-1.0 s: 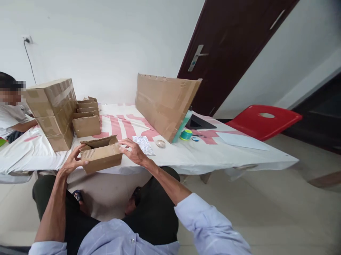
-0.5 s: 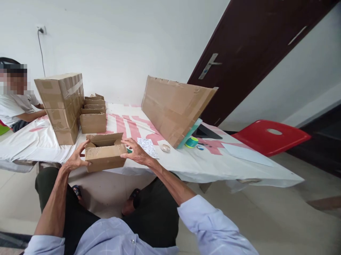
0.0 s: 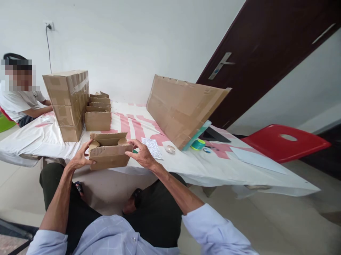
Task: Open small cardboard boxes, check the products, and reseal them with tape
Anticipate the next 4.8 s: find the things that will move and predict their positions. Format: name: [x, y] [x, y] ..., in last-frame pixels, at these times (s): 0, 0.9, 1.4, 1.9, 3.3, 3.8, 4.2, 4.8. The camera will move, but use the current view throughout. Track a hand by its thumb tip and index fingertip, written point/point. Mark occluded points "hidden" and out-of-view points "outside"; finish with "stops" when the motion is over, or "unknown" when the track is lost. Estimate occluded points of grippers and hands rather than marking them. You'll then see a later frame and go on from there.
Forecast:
small cardboard box: [109, 152] [109, 153] [108, 158] [108, 160] [107, 138] stops
cartoon-printed pencil pouch: hidden hidden [106, 157] [106, 160] [115, 140] [112, 152] [114, 159] [113, 158]
left hand: [95, 162]/[92, 139] [95, 162]/[92, 140] [86, 157]/[91, 145] [96, 170]/[92, 146] [91, 139]/[89, 131] [101, 153]/[100, 151] [102, 157]/[99, 161] [101, 158]/[100, 159]
right hand: [126, 152]/[126, 145] [123, 159]/[127, 142] [126, 166]/[126, 144] [112, 162]/[109, 159] [127, 134]/[123, 136] [131, 151]/[125, 147] [129, 159]/[123, 160] [129, 159]/[124, 157]

